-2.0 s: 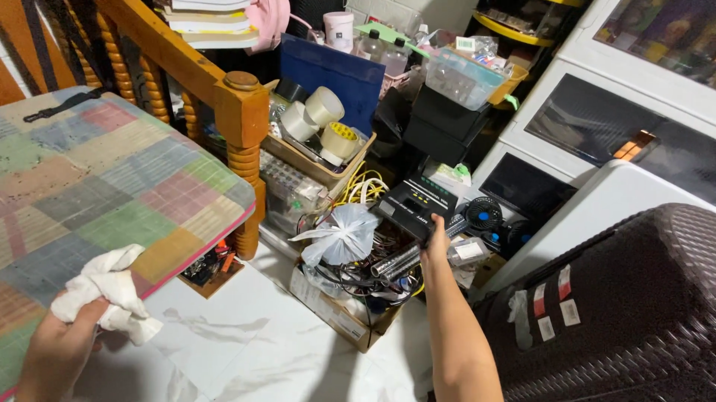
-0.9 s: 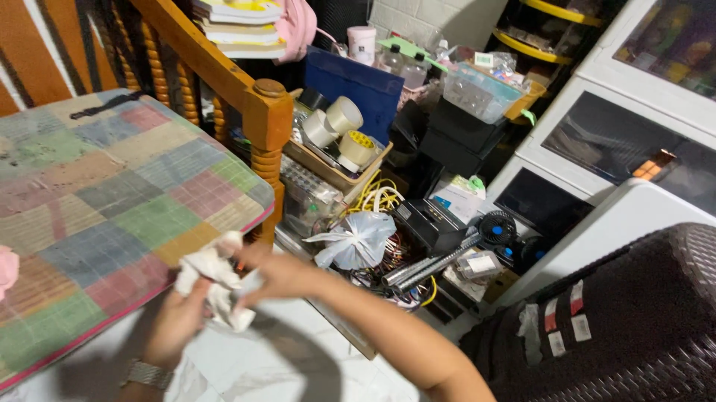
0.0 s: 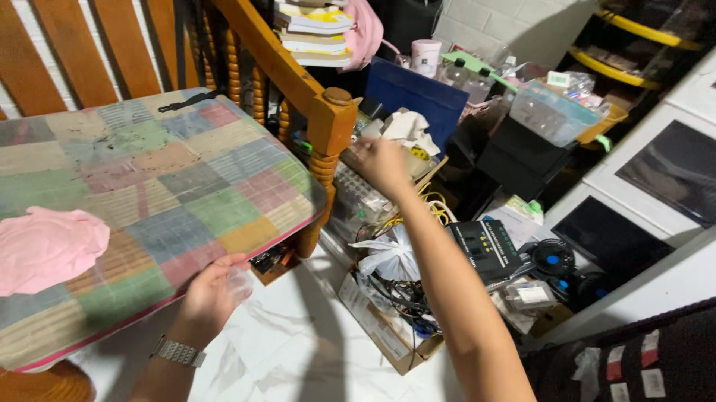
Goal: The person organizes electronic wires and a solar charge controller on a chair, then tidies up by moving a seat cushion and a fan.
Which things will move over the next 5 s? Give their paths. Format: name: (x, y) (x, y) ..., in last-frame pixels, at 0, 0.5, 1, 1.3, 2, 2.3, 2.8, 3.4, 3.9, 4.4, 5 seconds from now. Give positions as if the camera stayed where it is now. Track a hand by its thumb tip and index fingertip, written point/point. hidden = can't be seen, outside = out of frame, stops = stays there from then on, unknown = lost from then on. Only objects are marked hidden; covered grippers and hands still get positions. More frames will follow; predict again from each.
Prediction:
small clear plastic case: (239, 284) (283, 248) hidden hidden hidden hidden hidden hidden hidden hidden hidden
pink cloth: (47, 250) (47, 250) (47, 250) (47, 250) (77, 239) (68, 248) (148, 241) outside outside stops
plaid seat cushion: (145, 207) (145, 207) (145, 207) (145, 207) (186, 194) (182, 199) (162, 206) (162, 206) (141, 216) (174, 213) (188, 256)
left hand: (225, 268)/(244, 261) (256, 275)/(247, 248) (191, 250)/(196, 238) (121, 248)/(114, 235) (97, 263)/(86, 258) (86, 267)/(64, 250) (166, 238)/(150, 220) (142, 278)/(135, 273) (82, 265)/(31, 264) (32, 258)/(21, 263) (59, 296)/(33, 310)
right hand: (356, 153)/(353, 147) (293, 245)/(293, 232) (424, 186)/(419, 182) (417, 178)/(414, 171) (330, 186)/(359, 190) (333, 197)/(346, 187) (192, 242)/(190, 214) outside (274, 148)/(278, 142) (314, 193)/(326, 185) (339, 202)/(347, 211)

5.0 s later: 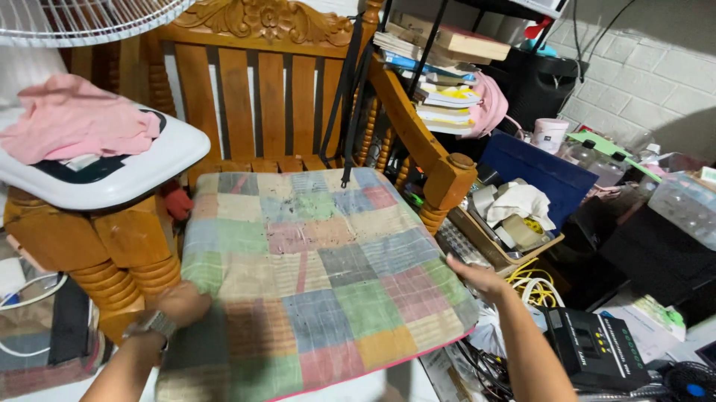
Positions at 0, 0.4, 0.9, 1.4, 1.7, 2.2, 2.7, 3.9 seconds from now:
plaid seat cushion: (319, 279) (322, 278) (336, 260) (414, 208) (431, 189) (443, 175) (457, 170) hidden
left hand: (214, 289)/(194, 296) (214, 280)/(201, 310) (248, 280)/(232, 285) (339, 301)/(296, 305) (348, 285)/(306, 288) (349, 249)/(304, 242) (398, 285)/(343, 264) unknown
right hand: (450, 260)/(453, 272) (433, 237)/(435, 246) (434, 248)/(432, 255) (501, 226)/(506, 237) (530, 217)/(533, 227) (526, 208)/(530, 220) (536, 194)/(513, 172) unknown

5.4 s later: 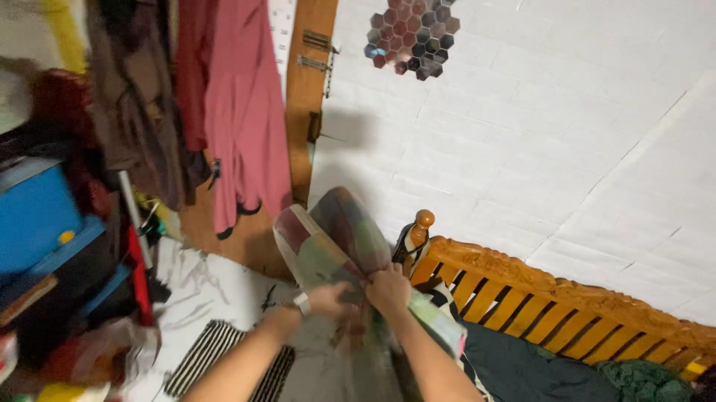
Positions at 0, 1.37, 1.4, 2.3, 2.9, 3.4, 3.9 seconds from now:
plaid seat cushion: (358, 285) (374, 216) (374, 213) (325, 136) (253, 106) (224, 120) (235, 143)
wooden door: (252, 145) (247, 67) (244, 65) (226, 37) (108, 120) (129, 166) (129, 166)
left hand: (353, 307)/(345, 288) (286, 137)/(283, 137) (284, 137)/(281, 138) (265, 126)/(263, 124) (243, 145)/(229, 149) (250, 133)/(210, 131) (195, 123)/(188, 116)
right hand: (363, 283)/(371, 282) (380, 216)/(384, 219) (381, 214)/(385, 216) (330, 125)/(333, 127) (247, 90)/(249, 92) (221, 104)/(222, 107) (279, 124)/(281, 134)

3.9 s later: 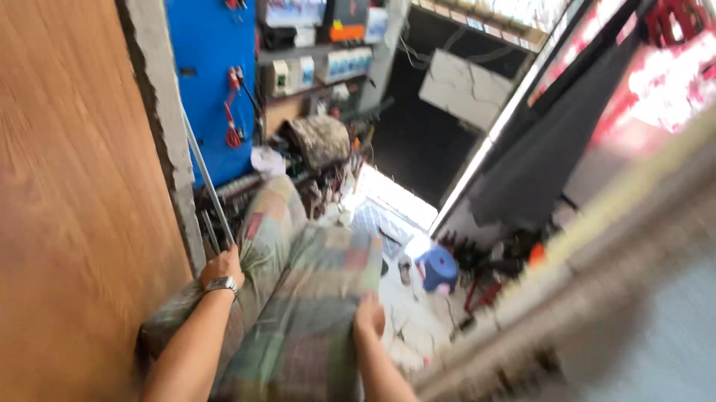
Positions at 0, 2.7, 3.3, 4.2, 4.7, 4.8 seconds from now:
plaid seat cushion: (285, 307) (555, 353) (560, 341) (564, 354) (568, 332) (579, 334)
left hand: (242, 261)/(241, 245) (675, 356)/(665, 356) (590, 323)/(603, 314) (577, 308)/(593, 316) (578, 290)/(612, 295) (591, 292)/(628, 295)

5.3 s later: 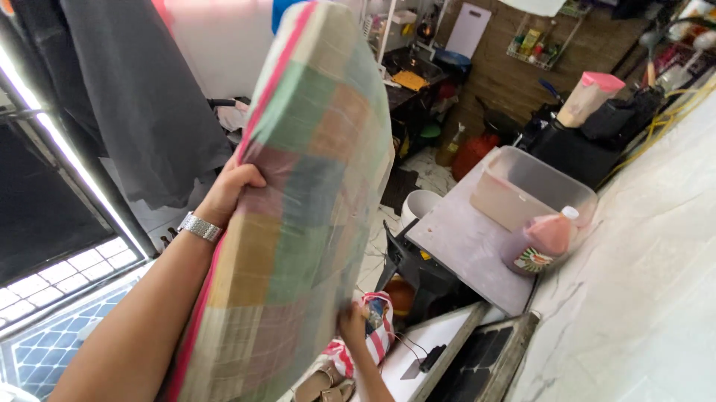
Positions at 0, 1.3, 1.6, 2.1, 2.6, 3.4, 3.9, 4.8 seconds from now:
plaid seat cushion: (293, 212) (283, 216) (274, 218) (291, 244) (326, 340) outside outside outside
left hand: (258, 176)/(271, 139) (233, 197)/(247, 156) (256, 194)/(264, 146) (281, 207)/(260, 190) (344, 279)/(330, 240) outside outside outside
right hand: (341, 312)/(343, 312) (350, 283)/(350, 278) (364, 313)/(361, 309) (345, 266)/(347, 247) (294, 353)/(356, 282) outside outside outside

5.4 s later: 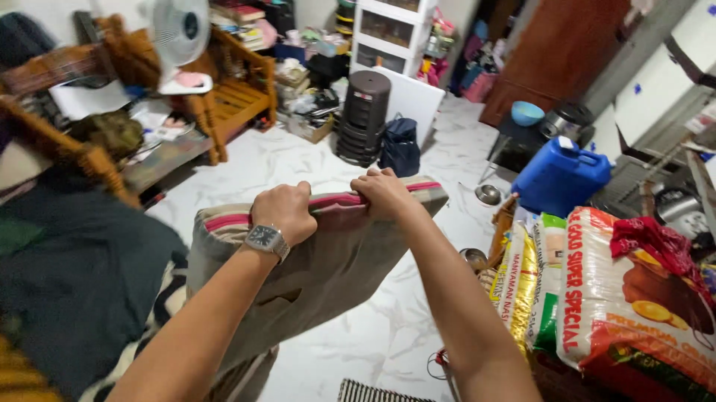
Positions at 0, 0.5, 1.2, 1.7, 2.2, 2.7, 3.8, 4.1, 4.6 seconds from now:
plaid seat cushion: (313, 262) (339, 168) (341, 89) (325, 55) (298, 53) (262, 36) (235, 73) (233, 62) (238, 70)
left hand: (299, 213)/(300, 203) (327, 129)/(328, 121) (275, 64)/(274, 48) (262, 43)/(261, 31) (253, 34)/(252, 25) (243, 15)/(243, 9) (219, 4)/outside (217, 4)/outside outside
right hand: (368, 210)/(358, 197) (373, 161)/(356, 120) (342, 67)/(343, 61) (327, 38)/(328, 33) (298, 30)/(301, 26) (268, 23)/(270, 19) (233, 54)/(236, 53) (236, 47)/(233, 45) (244, 53)/(242, 56)

